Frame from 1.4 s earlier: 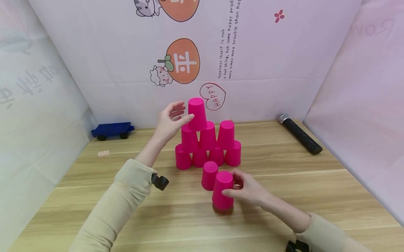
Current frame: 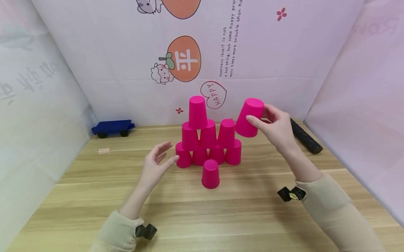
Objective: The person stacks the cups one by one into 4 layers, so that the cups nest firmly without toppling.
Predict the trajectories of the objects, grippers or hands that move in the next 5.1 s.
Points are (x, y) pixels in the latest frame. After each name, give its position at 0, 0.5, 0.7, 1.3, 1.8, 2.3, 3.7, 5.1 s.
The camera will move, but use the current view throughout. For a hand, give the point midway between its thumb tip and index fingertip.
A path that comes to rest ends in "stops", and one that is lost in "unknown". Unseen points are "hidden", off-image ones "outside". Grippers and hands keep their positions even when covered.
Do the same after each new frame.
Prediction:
pink plastic cup: (249, 118) (230, 104) (225, 106) (219, 110) stops
pink plastic cup: (210, 174) (210, 174) (210, 174) (210, 174) (210, 174) (211, 175) (191, 150) (191, 84)
left hand: (179, 149) (191, 157) (199, 159) (212, 165) (215, 167) (215, 168) (193, 141) (193, 72)
right hand: (254, 112) (235, 97) (229, 99) (222, 103) (222, 105) (222, 106) (247, 120) (237, 149)

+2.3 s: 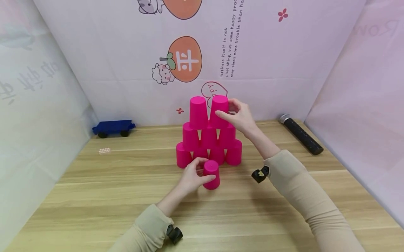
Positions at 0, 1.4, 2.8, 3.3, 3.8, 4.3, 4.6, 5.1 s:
pink plastic cup: (211, 175) (191, 150) (193, 85) (206, 82) (209, 84) stops
left hand: (215, 168) (194, 141) (194, 72) (209, 69) (214, 71) (214, 72) (214, 72) (202, 76)
right hand: (223, 107) (248, 121) (238, 149) stops

